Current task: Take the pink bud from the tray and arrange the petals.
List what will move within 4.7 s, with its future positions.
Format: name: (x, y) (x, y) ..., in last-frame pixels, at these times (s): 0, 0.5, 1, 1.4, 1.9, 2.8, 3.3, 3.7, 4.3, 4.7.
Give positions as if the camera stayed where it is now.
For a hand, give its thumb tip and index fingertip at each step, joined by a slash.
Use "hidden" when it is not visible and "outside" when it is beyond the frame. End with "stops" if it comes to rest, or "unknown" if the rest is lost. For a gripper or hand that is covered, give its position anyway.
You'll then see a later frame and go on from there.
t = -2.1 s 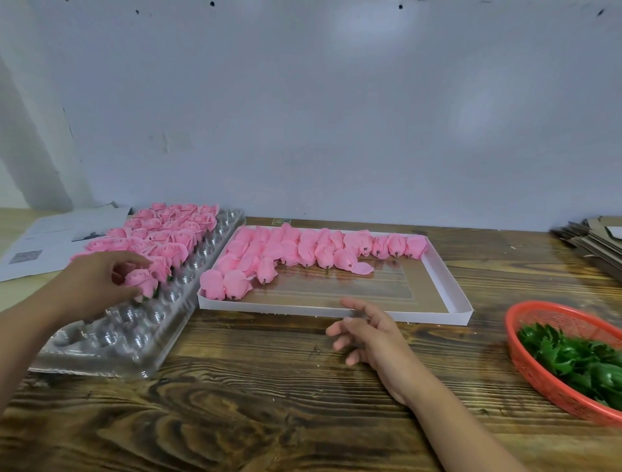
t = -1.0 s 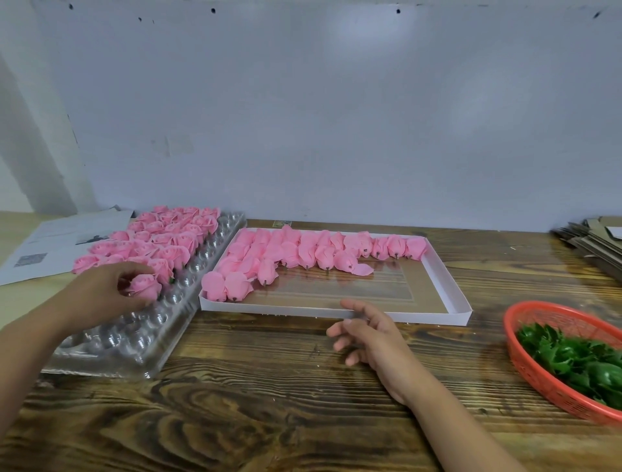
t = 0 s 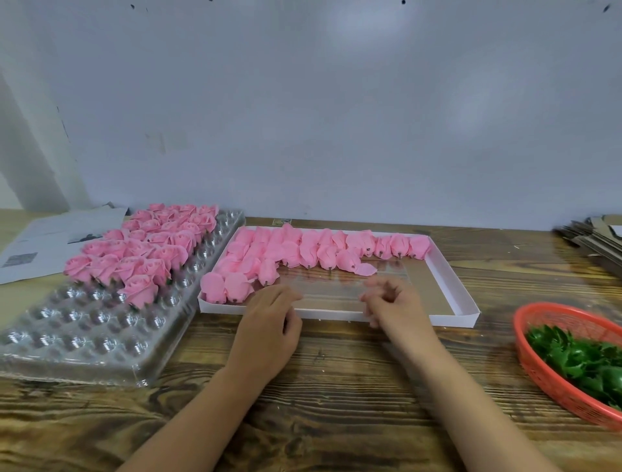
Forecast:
pink rose bud: (349, 260) (345, 256) (349, 257) (362, 259) (359, 279) (345, 279) (331, 285) (323, 283) (308, 274) (318, 279)
left hand: (291, 314)/(301, 297) (280, 313)/(292, 299) (281, 311)/(291, 301) (285, 307)/(299, 300) (335, 288)/(336, 280) (349, 293)/(337, 273) (346, 294)/(342, 275) (332, 285)/(338, 274) (312, 276)/(315, 277) (320, 282)/(325, 278)
right hand: (369, 295)/(362, 285) (345, 258)/(346, 258) (353, 261)/(352, 264) (360, 264)/(361, 261) (359, 282)/(359, 284) (335, 290)/(347, 276) (326, 293)/(338, 279) (324, 298)/(333, 275) (336, 296)/(325, 311) (347, 296)/(350, 287)

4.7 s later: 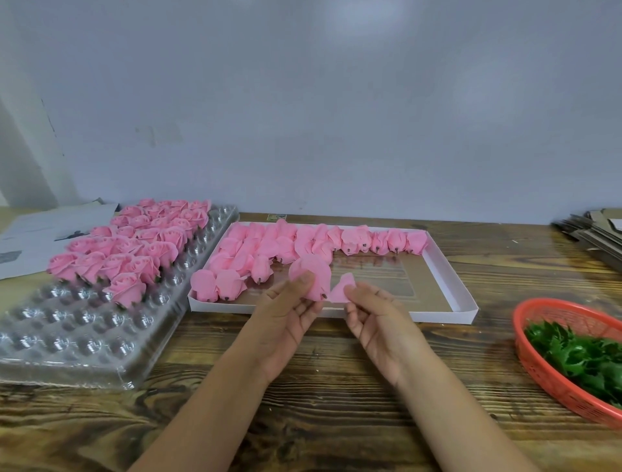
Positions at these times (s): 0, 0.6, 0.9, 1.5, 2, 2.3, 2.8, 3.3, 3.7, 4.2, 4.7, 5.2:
pink rose bud: (311, 276) (315, 278) (324, 285) (328, 291) (324, 290) (319, 288) (320, 285) (322, 301) (314, 303) (310, 304) (292, 302) (301, 308)
left hand: (313, 279)/(319, 275) (318, 280)/(325, 275) (327, 286)/(337, 279) (335, 292)/(343, 282) (334, 293)/(341, 282) (332, 296)/(332, 273) (335, 293)/(331, 277) (348, 303)/(339, 260) (342, 298)/(337, 287) (346, 304)/(353, 292) (302, 273)/(308, 291) (314, 280)/(335, 287)
right hand: (341, 293)/(345, 284) (348, 285)/(345, 273) (348, 281)/(350, 266) (344, 290)/(343, 275) (338, 295)/(331, 281) (328, 297)/(326, 280) (332, 297)/(325, 283) (332, 298)/(320, 297) (329, 297)/(312, 292) (319, 303)/(295, 301) (299, 314)/(310, 292) (300, 324)/(303, 306)

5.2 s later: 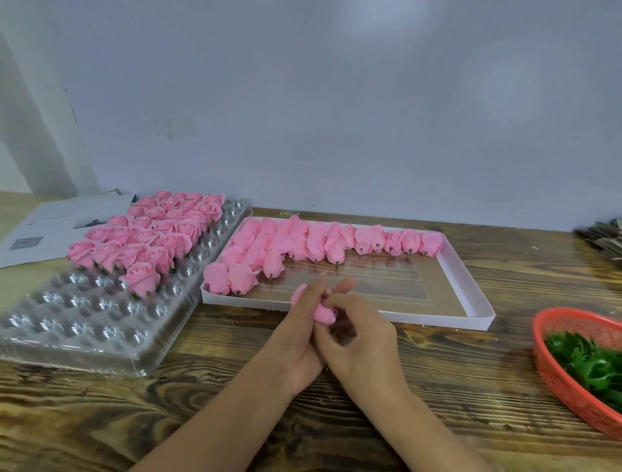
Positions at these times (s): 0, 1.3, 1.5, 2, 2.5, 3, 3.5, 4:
pink rose bud: (314, 306) (318, 307) (330, 305) (337, 311) (330, 298) (334, 300) (337, 300) (340, 303)
left hand: (328, 277)/(349, 286) (311, 267)/(333, 285) (334, 279)/(340, 279) (353, 313)/(348, 299) (329, 292)/(334, 283) (332, 298)/(339, 285) (332, 298)/(343, 286) (340, 299)/(345, 290)
right hand: (312, 321)/(316, 303) (314, 320)/(309, 299) (327, 312)/(327, 288) (350, 314)/(336, 304) (333, 306)/(338, 280) (336, 308)/(339, 285) (336, 309)/(342, 284) (332, 314)/(343, 288)

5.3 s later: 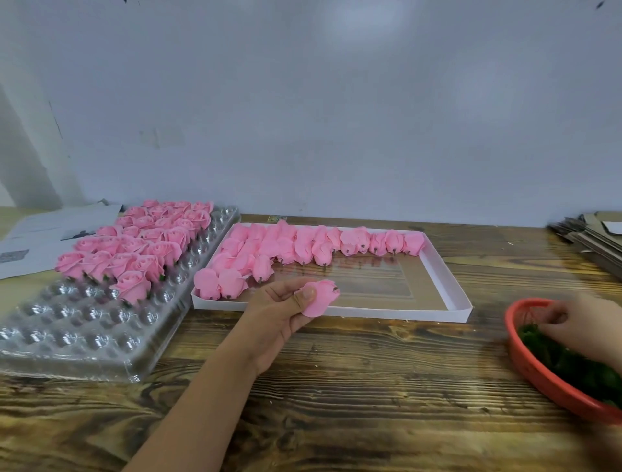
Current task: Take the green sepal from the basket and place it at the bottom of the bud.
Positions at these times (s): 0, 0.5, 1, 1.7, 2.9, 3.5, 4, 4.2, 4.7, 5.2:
pink rose bud: (319, 297) (319, 298) (319, 299) (319, 298) (320, 299) (322, 301) (325, 304) (329, 306) (329, 312) (327, 314)
green sepal: hidden hidden hidden (557, 332) hidden (558, 274) (369, 295) (359, 305) (352, 304) (344, 309)
left hand: (311, 290)/(321, 281) (313, 292)/(322, 282) (313, 292)/(324, 282) (313, 291)/(324, 283) (313, 293)/(324, 284) (315, 293)/(326, 285) (320, 297)/(330, 288) (321, 299)/(330, 290) (328, 303)/(337, 295) (334, 306)/(341, 298)
right hand: (539, 330)/(539, 331) (528, 340)/(535, 335) (543, 345)/(524, 330) (571, 328)/(546, 312) unknown

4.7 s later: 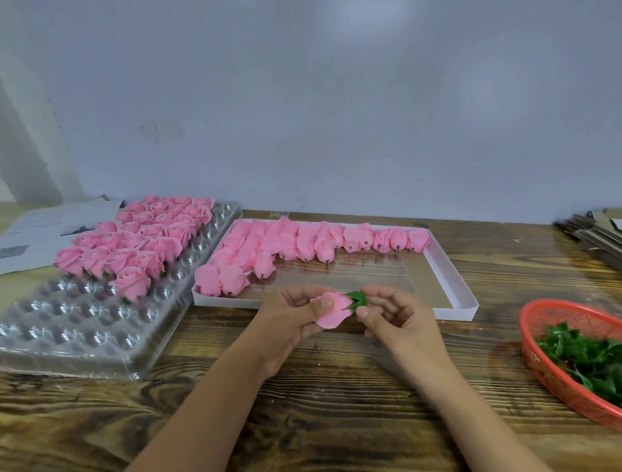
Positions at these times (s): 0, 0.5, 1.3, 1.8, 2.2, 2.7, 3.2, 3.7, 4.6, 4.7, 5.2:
pink rose bud: (332, 309) (331, 312) (334, 317) (340, 318) (341, 322) (347, 317) (348, 302) (355, 308) (343, 321) (346, 319) (332, 320)
green sepal: (356, 302) (348, 306) (349, 312) (354, 317) (354, 320) (362, 318) (360, 318) hidden hidden hidden hidden
left hand: (331, 300)/(341, 292) (338, 304)/(344, 296) (341, 308)/(350, 298) (343, 319)/(335, 279) (344, 322)/(333, 279) (350, 317)/(348, 297) (351, 318)/(348, 288) (364, 324)/(365, 290) (376, 319)/(381, 309) (378, 321)/(381, 301) (367, 310)/(374, 307)
right hand: (356, 313)/(358, 291) (356, 316)/(353, 299) (358, 316)/(352, 304) (363, 317)/(355, 315) (362, 320)/(357, 318) (350, 332)/(346, 305) (347, 323)/(344, 296) (344, 330)/(341, 302) (330, 338)/(316, 331) (333, 336)/(318, 328) (324, 342)/(318, 333)

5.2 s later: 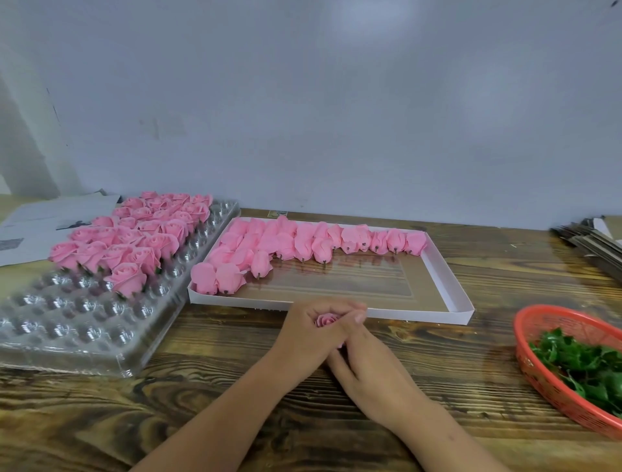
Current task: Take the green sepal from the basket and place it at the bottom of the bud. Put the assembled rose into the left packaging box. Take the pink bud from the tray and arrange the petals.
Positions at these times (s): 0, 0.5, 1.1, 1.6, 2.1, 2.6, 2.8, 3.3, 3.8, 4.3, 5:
pink rose bud: (328, 320) (341, 314) (348, 312) (346, 311) (340, 311) (190, 228) (169, 248) (177, 260) (176, 262) (175, 259) (168, 262)
left hand: (363, 312)/(370, 308) (365, 312)/(361, 287) (374, 337)/(365, 288) (357, 328)/(356, 299) (350, 328)/(348, 300) (207, 244)/(193, 232) (177, 262)/(167, 250) (181, 271)/(174, 259) (171, 275)/(174, 253) (174, 273)/(177, 247) (300, 306)/(304, 296)
right hand: (319, 342)/(314, 333) (329, 331)/(321, 319) (339, 327)/(332, 313) (339, 331)/(338, 307) (330, 337)/(329, 309) (337, 330)/(340, 295) (340, 329)/(339, 296) (344, 329)/(340, 298) (346, 329)/(340, 299) (347, 330)/(340, 299) (346, 282)/(347, 279)

